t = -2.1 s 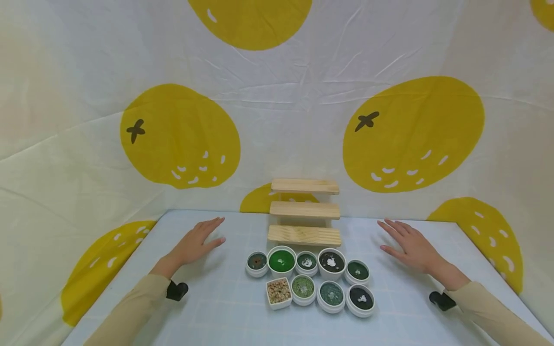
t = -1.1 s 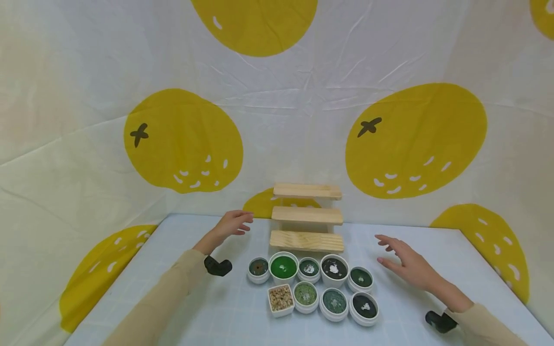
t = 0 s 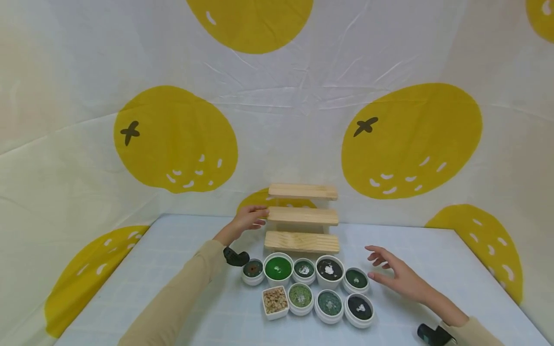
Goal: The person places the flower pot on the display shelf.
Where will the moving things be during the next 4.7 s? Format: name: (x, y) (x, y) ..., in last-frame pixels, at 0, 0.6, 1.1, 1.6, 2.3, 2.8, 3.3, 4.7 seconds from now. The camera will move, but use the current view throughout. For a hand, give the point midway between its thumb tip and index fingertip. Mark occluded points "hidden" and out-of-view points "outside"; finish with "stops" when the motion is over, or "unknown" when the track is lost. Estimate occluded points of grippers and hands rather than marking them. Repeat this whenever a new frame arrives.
small white pot with dark green filling: (356, 281) (356, 281) (356, 281) (356, 281) (356, 281) (356, 281) (355, 278) (360, 265)
right hand: (367, 264) (363, 268) (363, 277) (361, 281) (356, 282) (355, 282) (356, 280) (359, 268)

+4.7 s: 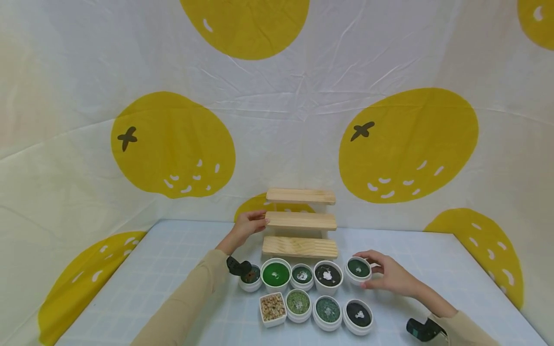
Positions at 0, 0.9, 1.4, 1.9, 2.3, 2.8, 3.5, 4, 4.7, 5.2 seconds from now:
small white pot with dark green filling: (358, 270) (341, 252) (328, 239) (319, 228) (311, 222) (304, 215) (287, 204) (284, 197) (280, 191) (278, 189)
right hand: (357, 273) (340, 254) (328, 242) (317, 229) (309, 223) (303, 216) (286, 206) (282, 198) (278, 191) (277, 189)

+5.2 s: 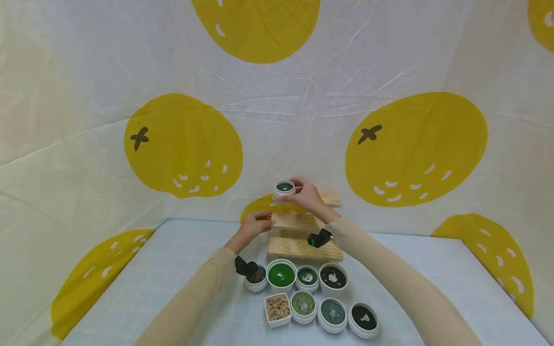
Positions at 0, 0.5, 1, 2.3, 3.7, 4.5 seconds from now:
right hand: (284, 190) (284, 187) (283, 188) (303, 210) (337, 255) (363, 284)

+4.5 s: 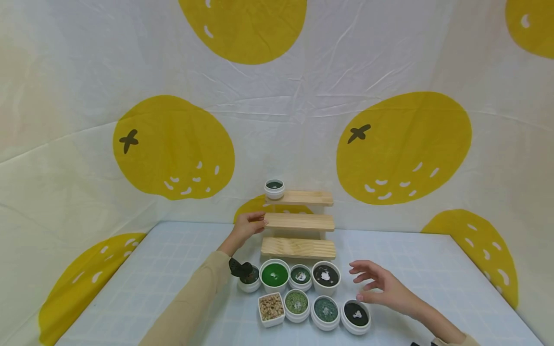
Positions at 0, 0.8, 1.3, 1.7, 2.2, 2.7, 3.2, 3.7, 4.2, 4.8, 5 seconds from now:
round white pot with black filling: (356, 316) (356, 316) (356, 316) (356, 316) (356, 316) (356, 313) (355, 295) (351, 280) (347, 266) (332, 247) (329, 246)
right hand: (354, 281) (356, 306) (356, 316) (355, 317) (355, 318) (356, 315) (353, 298) (349, 280) (344, 266) (330, 248) (327, 245)

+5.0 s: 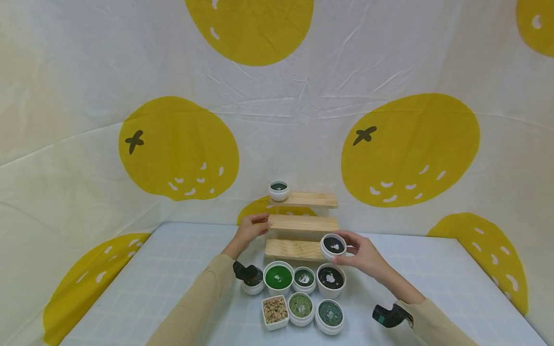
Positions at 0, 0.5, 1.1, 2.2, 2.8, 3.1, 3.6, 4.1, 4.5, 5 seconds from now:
round white pot with black filling: (333, 248) (326, 239) (317, 227) (307, 206) (305, 198) (305, 196) (303, 193) stops
right hand: (331, 248) (324, 239) (314, 227) (305, 206) (301, 198) (302, 195) (303, 193) stops

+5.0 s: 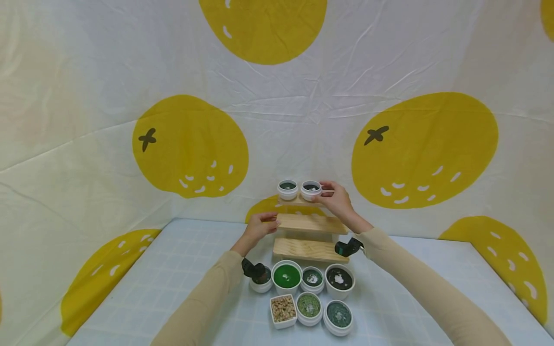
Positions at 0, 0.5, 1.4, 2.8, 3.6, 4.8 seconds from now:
right hand: (316, 190) (318, 190) (330, 203) (345, 254) (347, 277) (351, 316)

